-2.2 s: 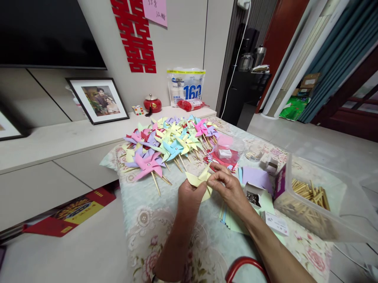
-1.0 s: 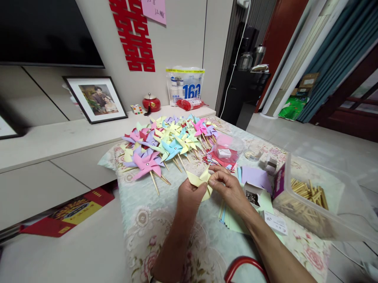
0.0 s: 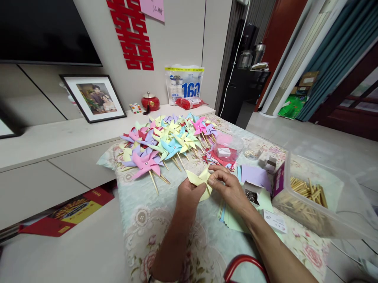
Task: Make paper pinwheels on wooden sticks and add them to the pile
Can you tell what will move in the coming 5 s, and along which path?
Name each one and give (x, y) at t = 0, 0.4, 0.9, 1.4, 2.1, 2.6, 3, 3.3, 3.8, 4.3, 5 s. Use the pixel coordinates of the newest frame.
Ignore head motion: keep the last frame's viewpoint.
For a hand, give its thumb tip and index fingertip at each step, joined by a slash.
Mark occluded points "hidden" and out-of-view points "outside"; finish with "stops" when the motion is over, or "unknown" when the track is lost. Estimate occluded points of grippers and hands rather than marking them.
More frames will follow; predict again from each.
right hand: (209, 180)/(211, 186) (209, 180)/(211, 186) (208, 180)/(209, 184) (207, 180)/(209, 181) (207, 181)/(208, 182) (207, 180)/(208, 181) (206, 180)/(208, 181) (206, 181)/(208, 182) (206, 181)/(208, 181) (206, 180)/(210, 178) (206, 181)/(210, 177)

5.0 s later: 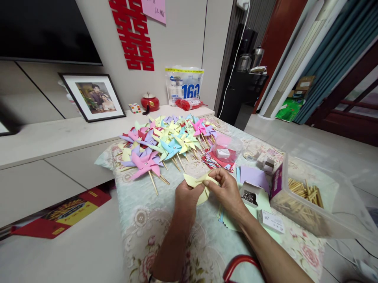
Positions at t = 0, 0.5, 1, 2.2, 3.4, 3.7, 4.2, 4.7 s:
yellow paper pinwheel: (200, 183) (201, 182) (202, 180) (204, 182) (220, 171) (217, 177) (210, 189) (214, 192)
wooden stick: hidden hidden hidden hidden hidden (191, 203) (197, 179) (205, 180)
left hand: (208, 181)/(203, 175) (209, 181)/(205, 176) (211, 181)/(206, 173) (210, 182)/(208, 177) (188, 199)/(192, 201) (197, 180)/(195, 182) (202, 178)/(200, 176) (207, 181)/(207, 178)
right hand: (206, 182)/(210, 177) (205, 182)/(211, 176) (206, 181)/(211, 168) (208, 179)/(210, 184) (223, 169)/(222, 169) (219, 176)/(218, 176) (213, 187)/(212, 189) (221, 183)/(213, 186)

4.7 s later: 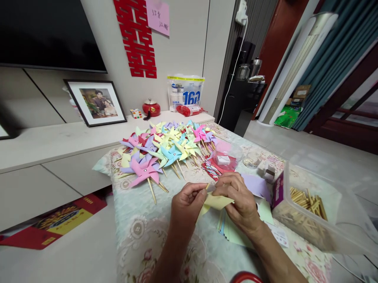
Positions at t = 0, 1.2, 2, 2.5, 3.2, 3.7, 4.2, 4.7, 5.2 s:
wooden stick: (206, 189) (209, 193) (209, 194) (209, 193) (208, 194) (202, 199) (202, 201) (201, 203) hidden
left hand: (207, 190)/(208, 187) (212, 193)/(215, 192) (212, 193)/(213, 194) (210, 193)/(213, 195) (209, 193)/(210, 197) (209, 193)/(212, 196) (209, 194)/(212, 197) (210, 197)/(214, 198) (208, 201)/(217, 198)
right hand: (222, 192)/(214, 196) (223, 191)/(216, 196) (221, 193)/(216, 196) (221, 192)/(215, 197) (221, 192)/(215, 197) (222, 192)/(216, 195) (222, 191)/(218, 195) (222, 191)/(218, 196) (223, 191)/(217, 188)

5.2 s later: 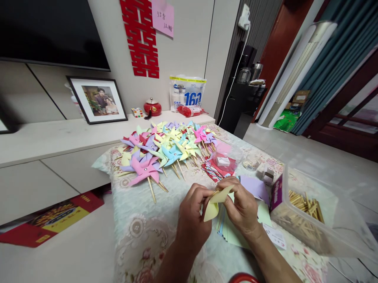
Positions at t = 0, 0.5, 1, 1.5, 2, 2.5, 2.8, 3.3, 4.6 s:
yellow paper pinwheel: (216, 200) (215, 199) (214, 196) (213, 194) (213, 194) (205, 186) (205, 185) (208, 185) (202, 177)
wooden stick: hidden hidden hidden (203, 221) (203, 221) (205, 210) (207, 209) (208, 210) (208, 194)
metal thumbtack: hidden hidden (213, 199) (213, 194) (213, 193) (205, 184) (205, 183) (208, 185) hidden
left hand: (209, 201)/(217, 198) (206, 197)/(213, 198) (220, 206)/(213, 204) (215, 197)/(210, 199) (215, 197)/(211, 200) (213, 196)/(205, 185) (212, 197)/(206, 186) (216, 198)/(211, 188) (206, 191)/(201, 183)
right hand: (223, 192)/(218, 189) (222, 195)/(216, 178) (217, 197)/(212, 180) (223, 188)/(216, 180) (222, 186)/(214, 181) (215, 186)/(213, 182) (215, 188)/(210, 182) (211, 193)/(208, 185) (207, 194)/(212, 201)

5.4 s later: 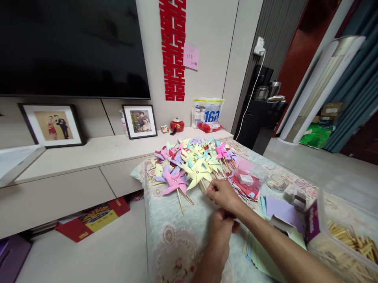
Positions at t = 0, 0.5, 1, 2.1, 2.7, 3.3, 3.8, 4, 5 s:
yellow paper pinwheel: (196, 172) (188, 175) stops
wooden stick: (205, 187) (195, 188) stops
metal thumbtack: (196, 172) (188, 175) stops
clear plastic tub holding a small white box: (249, 178) (249, 178) (249, 178) (264, 183) (250, 172) (250, 177) stops
right hand: (207, 193)/(210, 196) (197, 194)/(199, 197) (210, 193)/(210, 194) (267, 186)/(267, 185) (262, 178)/(261, 182) (268, 183)/(260, 177) (281, 202)/(274, 200) (283, 208)/(276, 204) (286, 210)/(280, 204)

